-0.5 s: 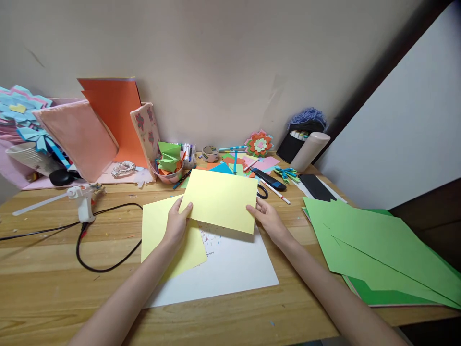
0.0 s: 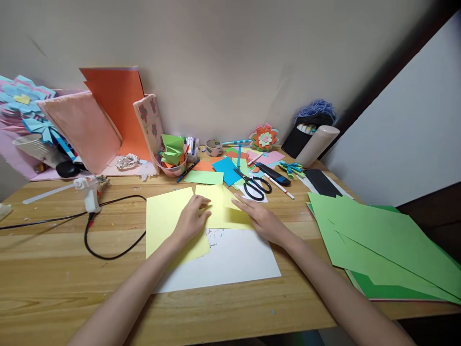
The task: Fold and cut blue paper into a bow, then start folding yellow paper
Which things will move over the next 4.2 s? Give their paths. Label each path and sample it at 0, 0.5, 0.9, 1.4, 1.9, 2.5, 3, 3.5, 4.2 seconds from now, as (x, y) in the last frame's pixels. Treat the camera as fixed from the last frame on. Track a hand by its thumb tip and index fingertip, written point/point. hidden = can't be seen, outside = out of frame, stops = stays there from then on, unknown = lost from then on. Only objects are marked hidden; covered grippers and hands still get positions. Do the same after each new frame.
rectangular yellow paper sheet: (223, 209) (216, 209) (217, 208) (221, 211) (223, 213) (236, 205) (226, 180) (221, 186) (220, 185)
left hand: (210, 211)/(213, 205) (208, 210)/(211, 204) (209, 209)/(214, 204) (219, 217)/(227, 203) (220, 217)/(225, 203) (232, 211)/(239, 194) (231, 141)/(222, 145) (223, 145)/(214, 147) (216, 145)/(206, 145)
right hand: (251, 214)/(233, 201) (243, 229)/(224, 223) (243, 229)/(225, 223) (243, 229)/(225, 224) (245, 232)/(230, 220) (248, 210)/(247, 209) (228, 169)/(235, 177) (231, 173)/(235, 162) (237, 166)/(240, 163)

